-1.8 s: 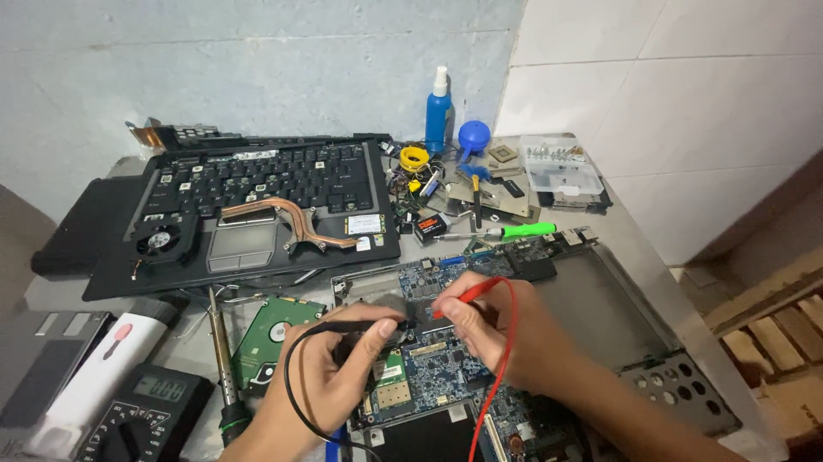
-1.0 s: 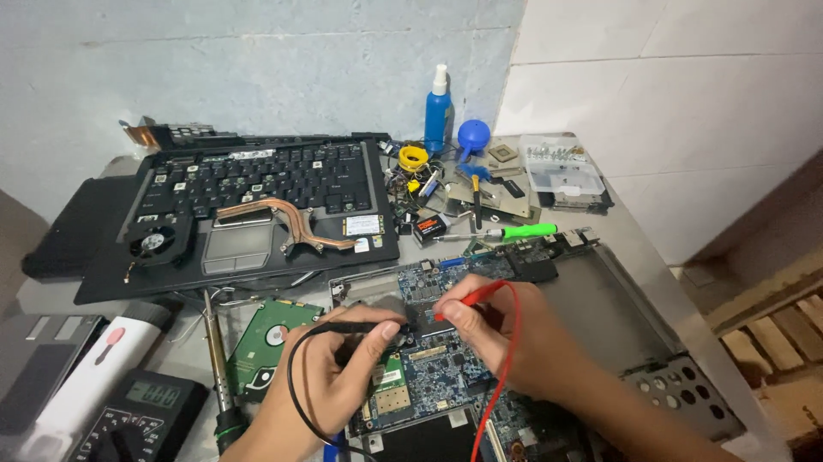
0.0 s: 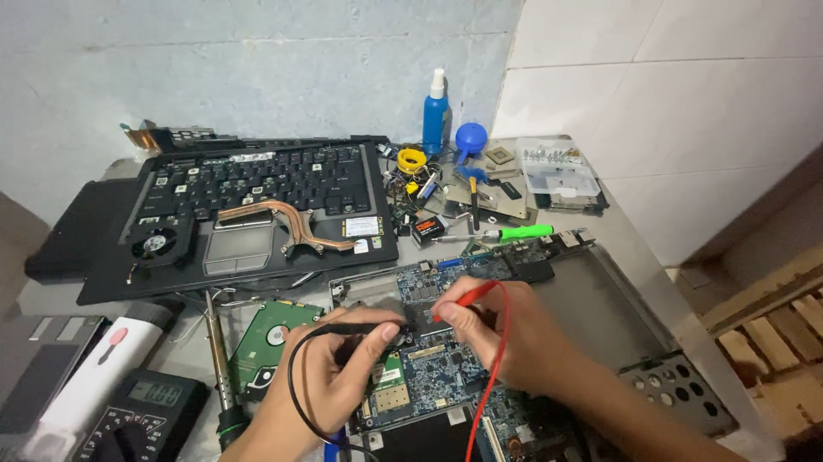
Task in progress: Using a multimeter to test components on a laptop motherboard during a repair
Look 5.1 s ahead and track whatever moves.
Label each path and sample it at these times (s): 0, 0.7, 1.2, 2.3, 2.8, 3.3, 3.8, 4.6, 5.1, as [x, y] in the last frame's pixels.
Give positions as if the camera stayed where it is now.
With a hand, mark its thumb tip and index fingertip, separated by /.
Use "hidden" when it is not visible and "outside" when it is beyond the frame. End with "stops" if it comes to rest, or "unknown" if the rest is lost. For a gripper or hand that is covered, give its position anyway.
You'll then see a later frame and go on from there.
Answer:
left hand: [389, 327]/[398, 337] [398, 324]/[392, 347] [398, 320]/[387, 358] [388, 321]/[354, 374] [379, 317]/[364, 365] [385, 319]/[358, 368] [389, 325]/[383, 355] [388, 329]/[391, 347] [387, 328]/[364, 373]
right hand: [439, 310]/[439, 324] [443, 304]/[446, 327] [432, 316]/[431, 332] [431, 312]/[431, 326] [428, 312]/[429, 327] [429, 315]/[429, 328] [428, 314]/[432, 328] [432, 311]/[430, 323] [423, 315]/[425, 329]

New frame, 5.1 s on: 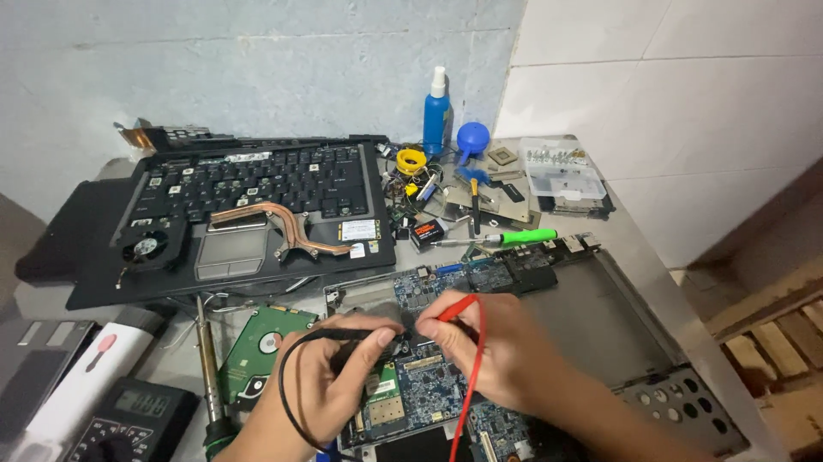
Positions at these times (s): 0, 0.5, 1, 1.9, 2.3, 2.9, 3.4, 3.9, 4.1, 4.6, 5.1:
left hand: [385, 336]/[361, 382] [382, 330]/[348, 394] [384, 333]/[379, 375] [382, 331]/[347, 389] [385, 332]/[349, 391] [385, 327]/[361, 378] [389, 326]/[389, 360] [382, 328]/[389, 349] [385, 329]/[390, 350] [389, 331]/[355, 389] [388, 331]/[355, 389]

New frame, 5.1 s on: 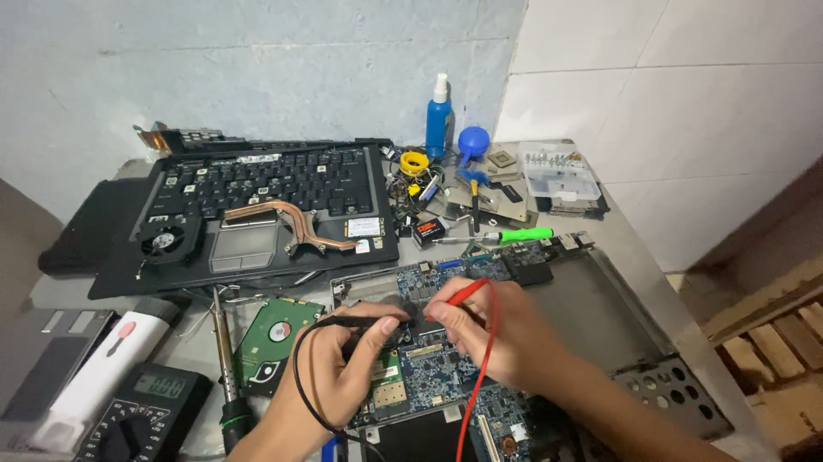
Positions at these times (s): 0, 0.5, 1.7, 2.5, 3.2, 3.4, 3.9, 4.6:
red multimeter probe: [460, 295] [465, 294] hidden [649, 402] [577, 382] [563, 346] [483, 294] [466, 294]
black multimeter probe: [361, 321] [371, 322] [344, 286] [320, 331] [351, 349] [348, 332] [368, 307] [367, 308]
left hand: [391, 321]/[360, 375] [398, 321]/[369, 372] [378, 282]/[388, 304] [322, 319]/[373, 332] [373, 346]/[378, 356] [370, 325]/[381, 336] [390, 299]/[397, 337] [392, 301]/[395, 345]
right hand: [433, 307]/[433, 322] [438, 305]/[435, 322] [641, 438]/[618, 402] [666, 385]/[629, 380] [542, 386]/[545, 382] [527, 344]/[536, 351] [461, 297]/[494, 299] [433, 300]/[463, 302]

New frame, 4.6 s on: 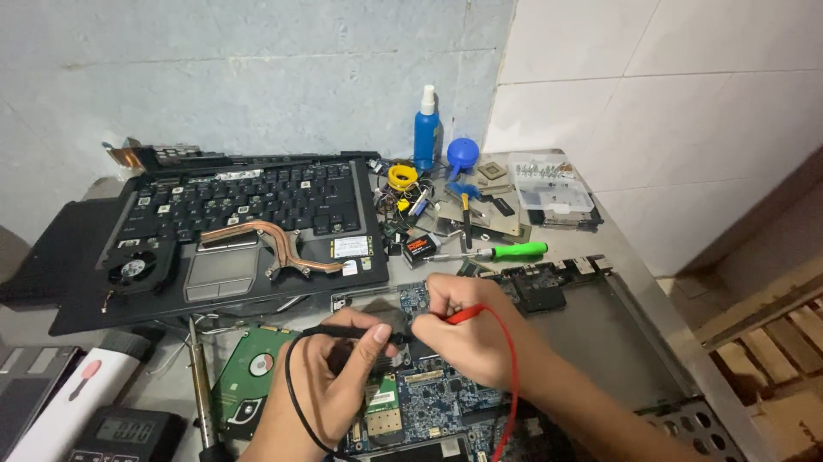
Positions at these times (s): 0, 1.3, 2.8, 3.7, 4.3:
red multimeter probe: [462, 314] [516, 374] [494, 364] [491, 367] [488, 371]
black multimeter probe: [356, 332] [349, 346] [354, 358] stops
left hand: [383, 325]/[387, 372] [372, 334]/[376, 368] [384, 350]/[389, 390] stops
right hand: [426, 322]/[458, 323] [488, 379]/[488, 378] [477, 368]/[496, 372] [477, 370]/[491, 376] [480, 376]/[492, 379]

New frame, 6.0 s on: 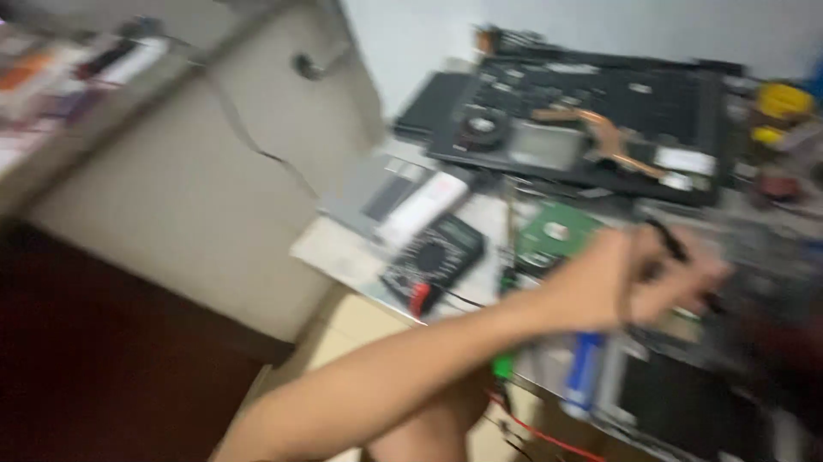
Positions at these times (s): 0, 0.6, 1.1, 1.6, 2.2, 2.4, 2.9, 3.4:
red multimeter probe: hidden [530, 291] [539, 294] [558, 305] [557, 303] [558, 305] [546, 301] [543, 297]
black multimeter probe: [675, 250] [404, 265] [404, 264] [415, 278] [421, 279] [422, 278] [422, 277] [415, 280]
left hand: [709, 271]/[700, 298] [434, 265]/[428, 288] [436, 263]/[431, 288] [445, 275]/[440, 299] [452, 278]/[451, 312] [452, 277]/[452, 312] [454, 279]/[452, 308] [445, 275]/[441, 308]

